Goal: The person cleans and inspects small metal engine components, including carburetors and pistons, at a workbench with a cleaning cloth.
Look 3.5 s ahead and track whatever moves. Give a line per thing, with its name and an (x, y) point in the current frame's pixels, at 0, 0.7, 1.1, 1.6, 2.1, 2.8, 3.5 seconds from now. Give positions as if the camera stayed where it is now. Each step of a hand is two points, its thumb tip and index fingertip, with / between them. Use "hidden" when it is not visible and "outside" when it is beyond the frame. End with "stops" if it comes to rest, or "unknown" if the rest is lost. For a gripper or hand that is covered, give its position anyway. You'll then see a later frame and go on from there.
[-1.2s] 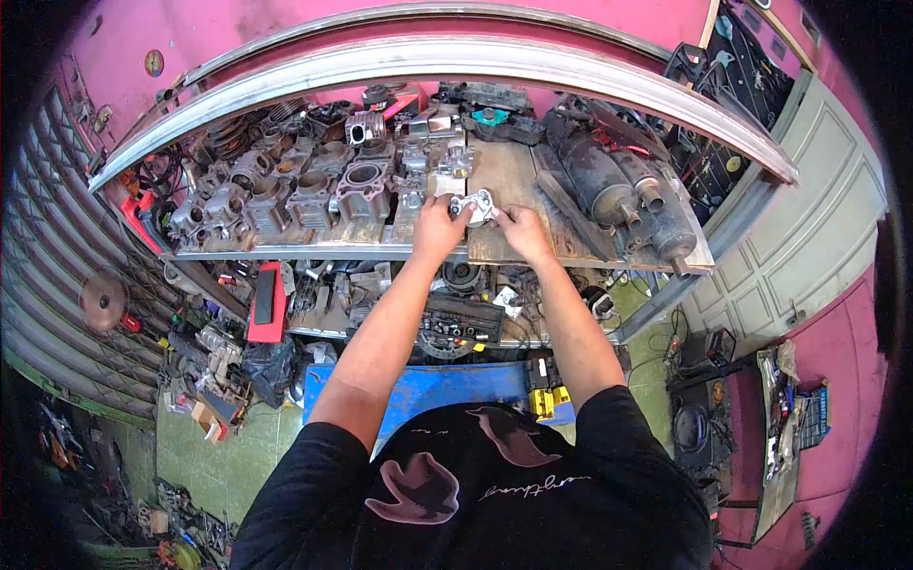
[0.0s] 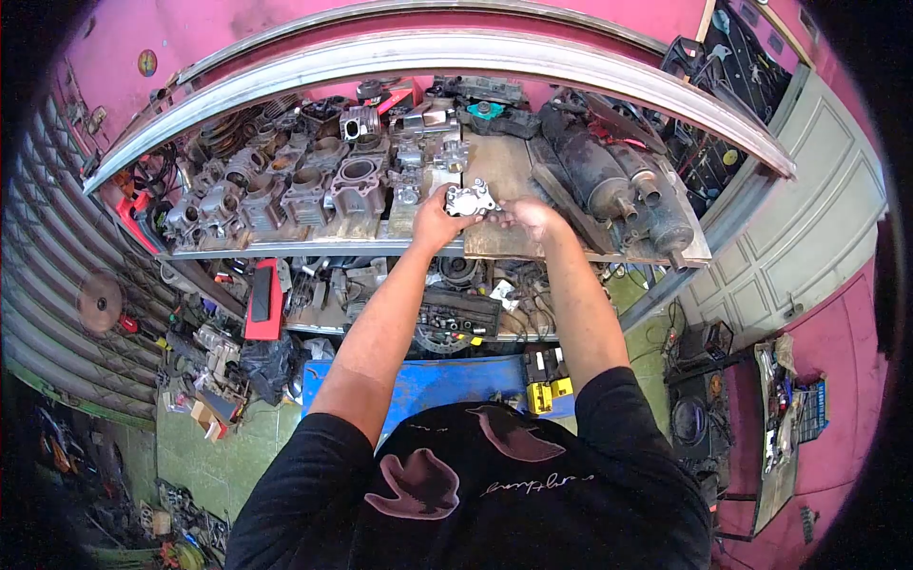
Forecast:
small silver metal engine part: (468, 199) (474, 196) (475, 196) (474, 197) (459, 184) (443, 173) (443, 171)
left hand: (479, 219)/(455, 186) (478, 214)/(452, 190) (478, 215)/(451, 191) (479, 215)/(452, 191) (457, 204)/(437, 177) (447, 209)/(445, 183) (448, 210)/(445, 181)
right hand: (495, 205)/(488, 213) (507, 184)/(509, 182) (506, 188)/(506, 182) (500, 195)/(501, 187) (484, 189)/(489, 186) (459, 197)/(451, 178) (465, 190)/(454, 173)

